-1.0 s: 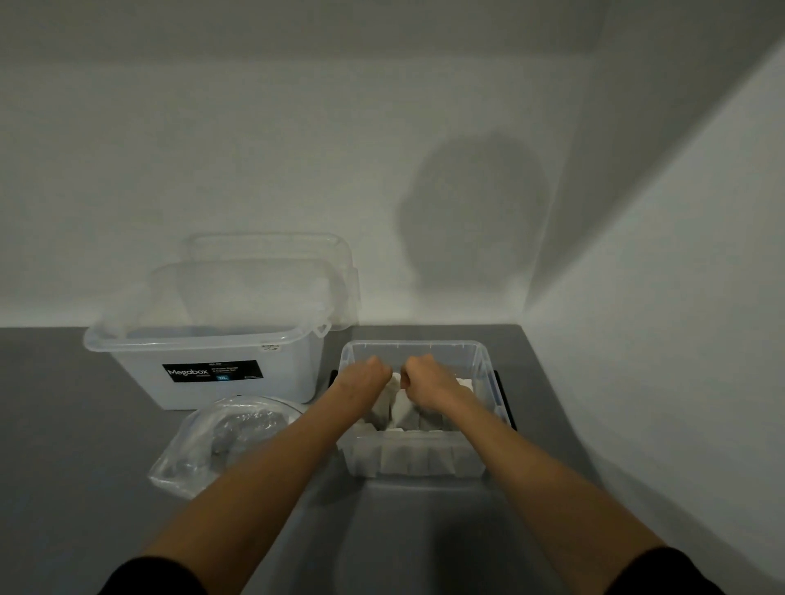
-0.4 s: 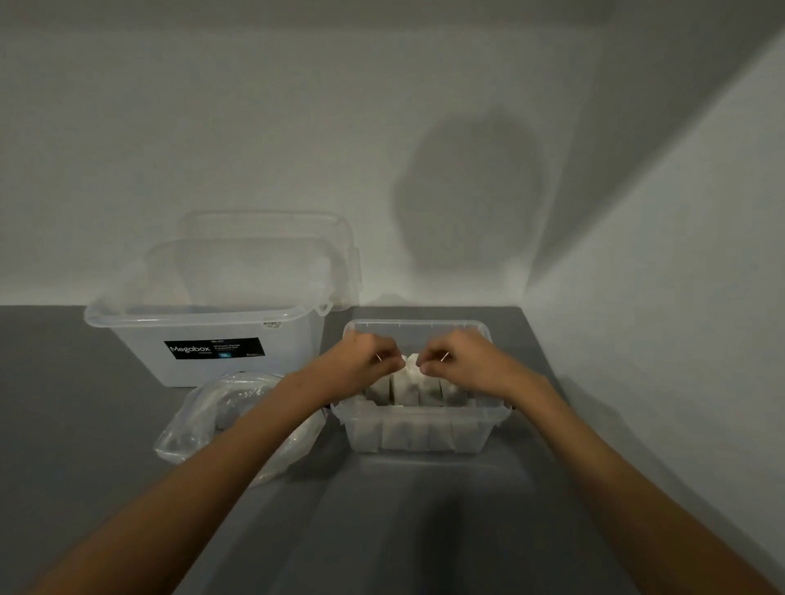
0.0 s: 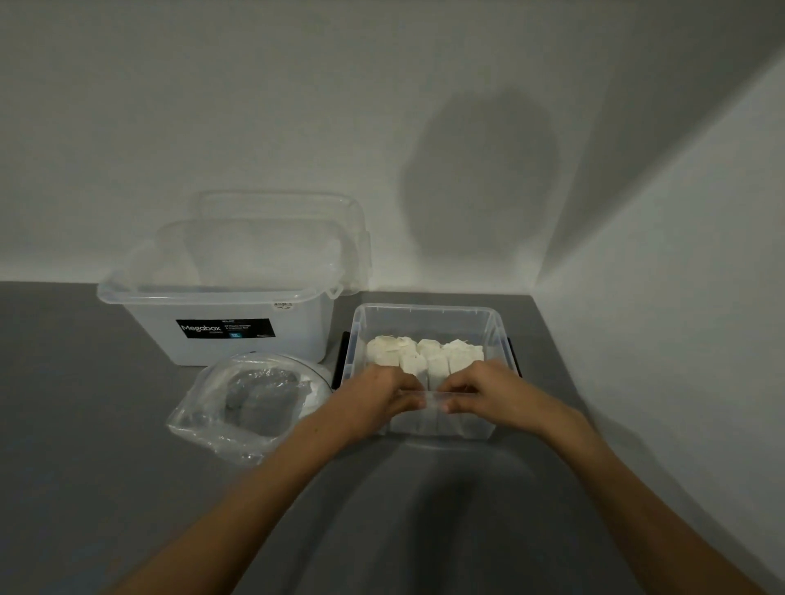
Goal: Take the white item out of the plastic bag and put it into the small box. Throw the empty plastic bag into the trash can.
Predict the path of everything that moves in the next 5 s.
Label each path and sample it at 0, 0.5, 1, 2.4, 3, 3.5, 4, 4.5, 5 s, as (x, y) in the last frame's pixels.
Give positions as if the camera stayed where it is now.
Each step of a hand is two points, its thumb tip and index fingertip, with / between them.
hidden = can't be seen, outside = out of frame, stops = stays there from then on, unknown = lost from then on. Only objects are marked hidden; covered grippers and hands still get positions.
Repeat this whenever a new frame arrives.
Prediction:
small clear plastic box with black latches: (428, 372) (428, 339) (415, 317) (419, 312) stops
clear plastic bag: (251, 405) (251, 405) (251, 405) (256, 414) (261, 414) (327, 430) (486, 569) outside outside
left hand: (428, 398)/(427, 390) (414, 358)/(427, 349) (405, 329)/(413, 320) (233, 440)/(215, 376) (255, 454)/(264, 378) (332, 448)/(345, 416) (483, 560)/(502, 539) outside outside
right hand: (440, 406)/(436, 401) (444, 364)/(433, 355) (445, 333)/(423, 329) (308, 448)/(299, 393) (278, 432)/(274, 405) (341, 438)/(333, 421) (485, 582)/(532, 530) outside outside

